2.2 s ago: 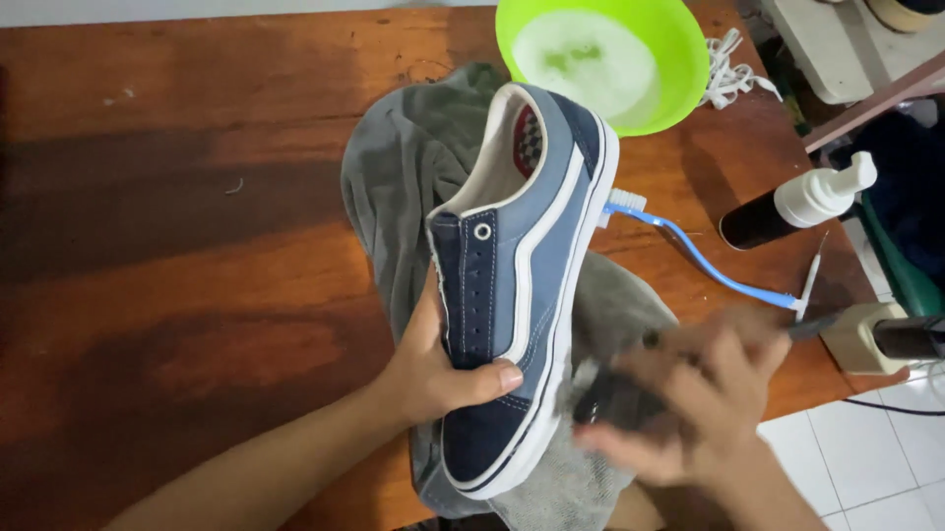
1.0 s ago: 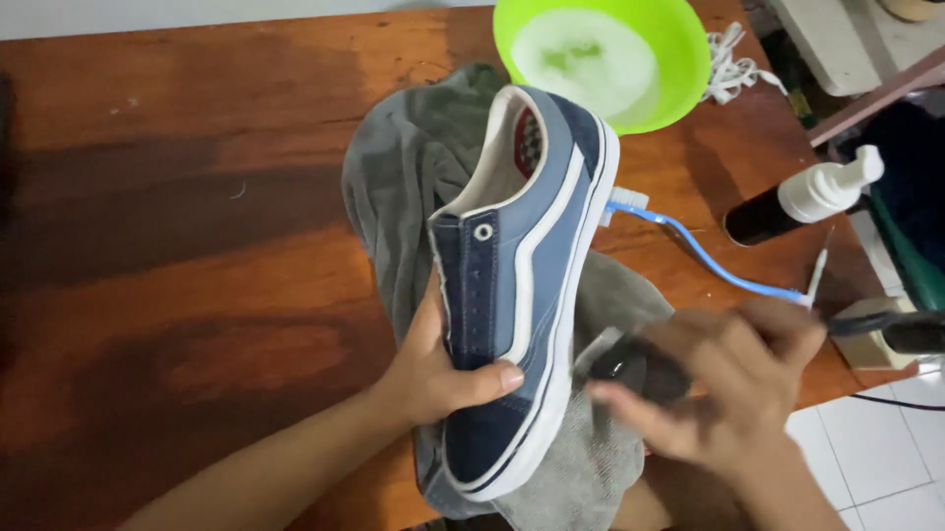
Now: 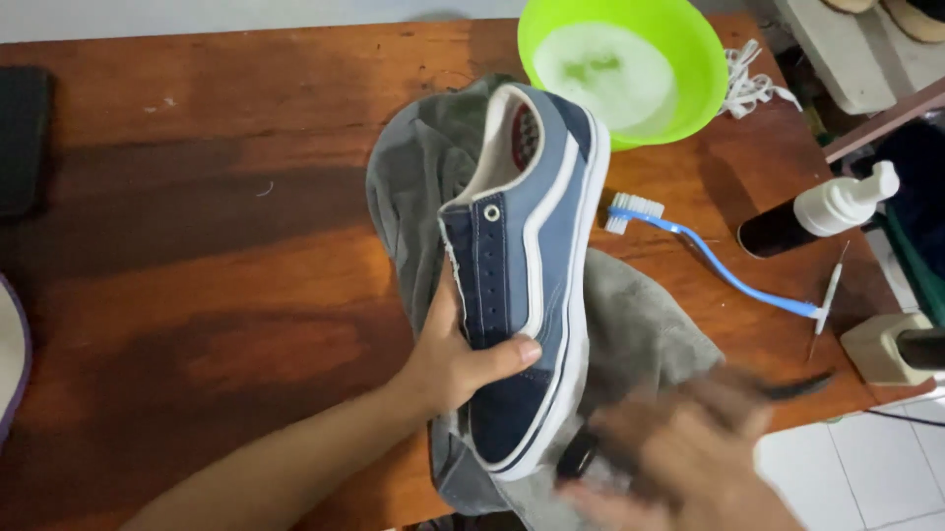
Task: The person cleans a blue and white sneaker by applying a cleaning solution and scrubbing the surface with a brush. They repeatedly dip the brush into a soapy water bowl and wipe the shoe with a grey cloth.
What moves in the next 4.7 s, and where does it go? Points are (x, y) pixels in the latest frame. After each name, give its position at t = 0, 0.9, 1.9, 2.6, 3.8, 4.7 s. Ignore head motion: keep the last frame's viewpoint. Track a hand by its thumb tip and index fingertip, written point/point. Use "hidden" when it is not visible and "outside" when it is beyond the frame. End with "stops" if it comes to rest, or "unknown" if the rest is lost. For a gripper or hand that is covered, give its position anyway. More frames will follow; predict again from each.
blue and white sneaker: (529, 277) (536, 279) (532, 274) (540, 277) (563, 295) (561, 296)
black scrubbing brush: (694, 419) (738, 389) (733, 422) (723, 393) (715, 387) (703, 408)
left hand: (530, 342)/(496, 238) (539, 349)/(497, 240) (546, 348)/(498, 230) (546, 359)/(508, 244) (548, 388)/(525, 244) (546, 391)/(527, 247)
right hand: (558, 489)/(601, 420) (600, 459)/(638, 389) (590, 448)/(626, 416) (569, 453)/(615, 398) (578, 465)/(622, 398) (578, 484)/(615, 409)

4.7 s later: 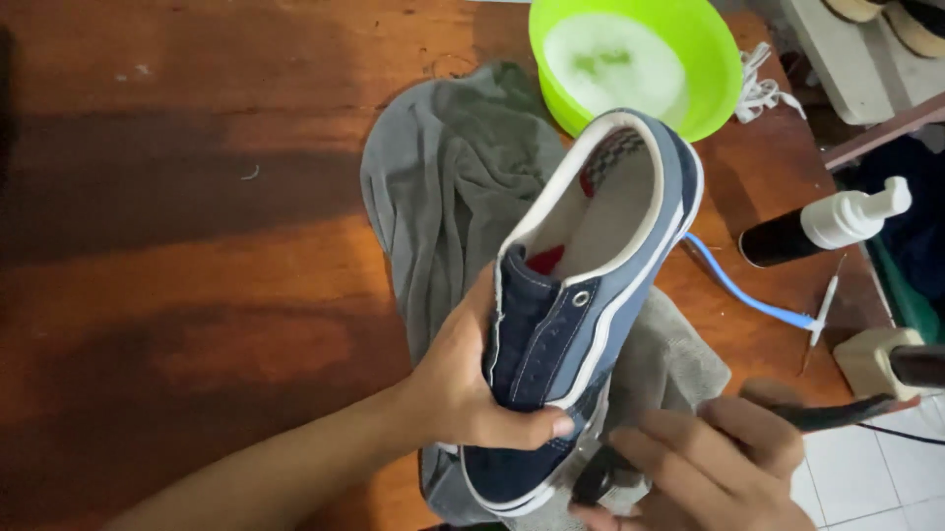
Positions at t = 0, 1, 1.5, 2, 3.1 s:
black scrubbing brush: (723, 434) (751, 417) (739, 414) (739, 420) (770, 392)
right hand: (590, 509)/(627, 428) (594, 481)/(642, 412) (607, 497)/(625, 413) (612, 523)/(646, 438) (617, 461)/(668, 428)

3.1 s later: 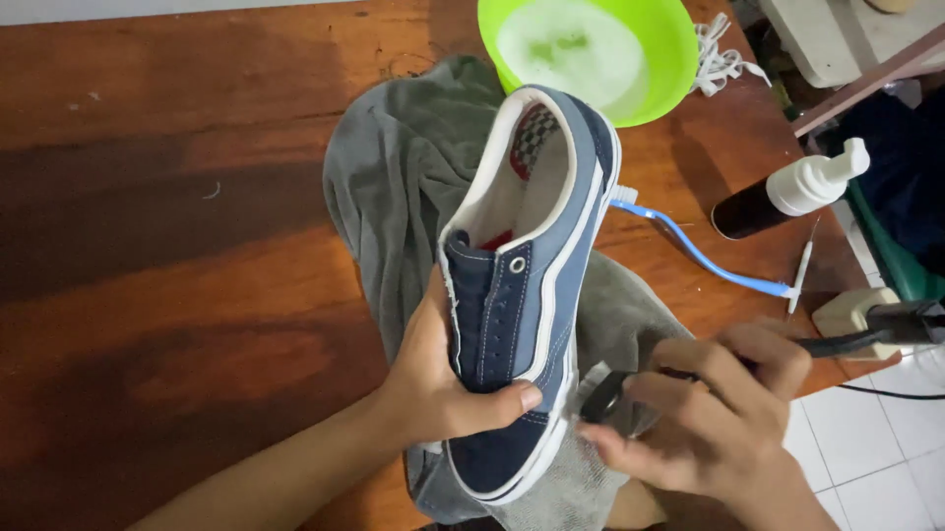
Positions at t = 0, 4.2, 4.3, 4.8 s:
black scrubbing brush: (723, 366) (695, 360) (695, 388) (697, 377)
left hand: (530, 389)/(495, 256) (504, 399)/(491, 279) (503, 401)/(492, 278) (509, 405)/(498, 287)
right hand: (582, 447)/(630, 410) (583, 474)/(597, 444) (601, 449)/(624, 414) (604, 448)/(625, 407)

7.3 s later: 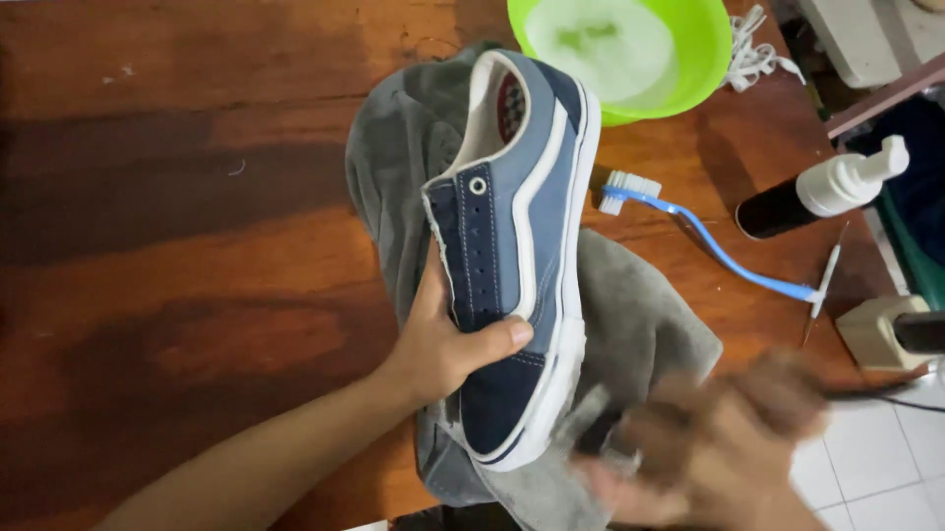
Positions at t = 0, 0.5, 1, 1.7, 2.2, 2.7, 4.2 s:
blue and white sneaker: (517, 258) (504, 258) (508, 260) (512, 256) (521, 266) (477, 256) (494, 257)
black scrubbing brush: (731, 410) (724, 440) (720, 413) (733, 402) (878, 306) (766, 101) outside
left hand: (525, 324)/(484, 216) (519, 318)/(481, 219) (523, 320)/(479, 216) (534, 331)/(477, 214) (522, 342)/(480, 223) (488, 337)/(450, 253) (503, 338)/(459, 224)
right hand: (581, 448)/(632, 427) (572, 470)/(626, 436) (576, 459)/(625, 425) (566, 467)/(629, 434) (836, 296)/(844, 295) (748, 118)/(754, 89) (641, 11)/(627, 5)

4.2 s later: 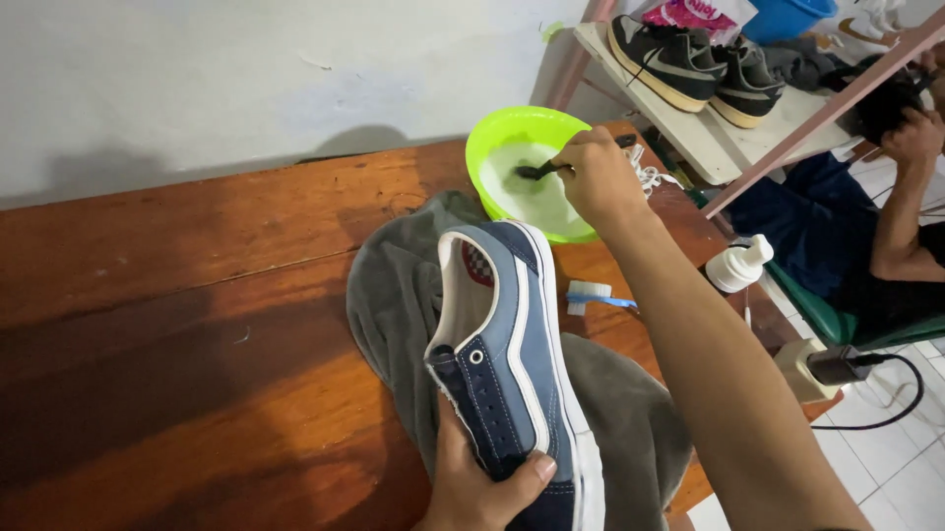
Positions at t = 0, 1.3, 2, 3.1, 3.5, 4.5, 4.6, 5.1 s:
blue and white sneaker: (514, 383) (519, 389) (516, 400) (508, 391) (501, 387) (531, 394) (516, 391) (517, 373)
black scrubbing brush: (573, 159) (623, 188) (682, 84) (694, 321) (693, 329) stops
light grey cloth: (620, 435) (620, 435) (620, 435) (620, 435) (620, 435) (620, 476) (615, 500) (561, 495)
left hand: (542, 457)/(474, 358) (541, 457)/(472, 363) (539, 461)/(471, 365) (528, 462)/(473, 370) (523, 452)/(477, 372) (547, 461)/(497, 368) (533, 448)/(491, 369) (558, 436)/(481, 355)
right hand: (568, 168)/(557, 164) (619, 188)/(611, 188) (673, 127)/(664, 138) (701, 330)/(696, 317) (659, 468)/(676, 436) outside/(611, 515) outside/(621, 505) outside/(571, 529)

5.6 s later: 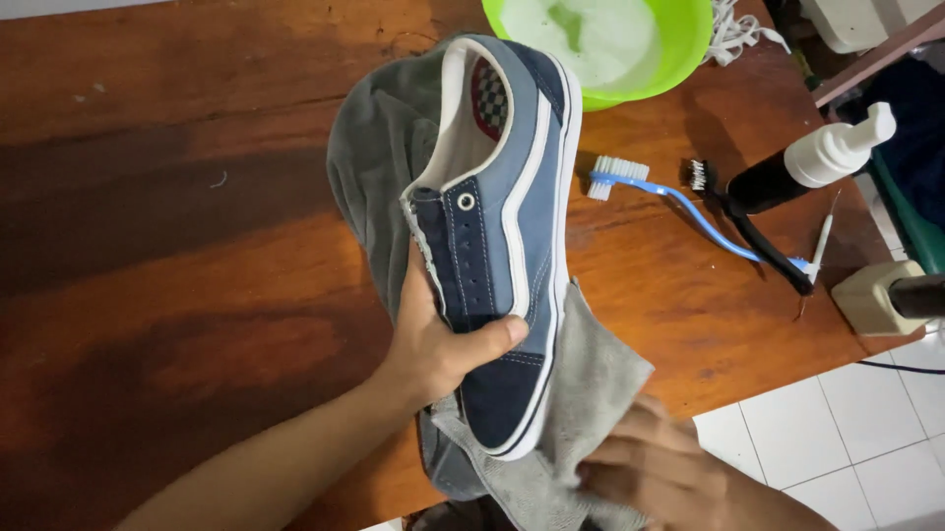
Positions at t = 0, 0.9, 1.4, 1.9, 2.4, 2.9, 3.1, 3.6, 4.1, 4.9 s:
blue and white sneaker: (498, 248) (485, 243) (467, 237) (472, 253) (485, 262) (493, 254) (491, 256) (494, 254) (496, 257) (503, 256)
light grey cloth: (576, 406) (579, 394) (568, 393) (600, 385) (623, 374) stops
black and white pump bottle: (802, 164) (802, 164) (802, 164) (802, 164) (808, 166) (885, 199) (733, 410) (575, 462) (593, 432) (896, 235)
left hand: (515, 319)/(464, 218) (495, 302)/(458, 215) (477, 288)/(443, 219) (450, 290)/(477, 238) (466, 310)/(498, 250) (474, 310)/(481, 221) (480, 307)/(480, 222) (491, 309)/(486, 227) (491, 311)/(486, 228) (496, 312)/(494, 234)
right hand: (616, 473)/(580, 471) (568, 481)/(547, 454) (552, 478)/(536, 464) (720, 350)/(695, 327) (783, 166)/outside (875, 197)/(859, 193) (703, 471)/(680, 387) (526, 482)/(537, 431) (541, 456)/(566, 400) (889, 246)/outside

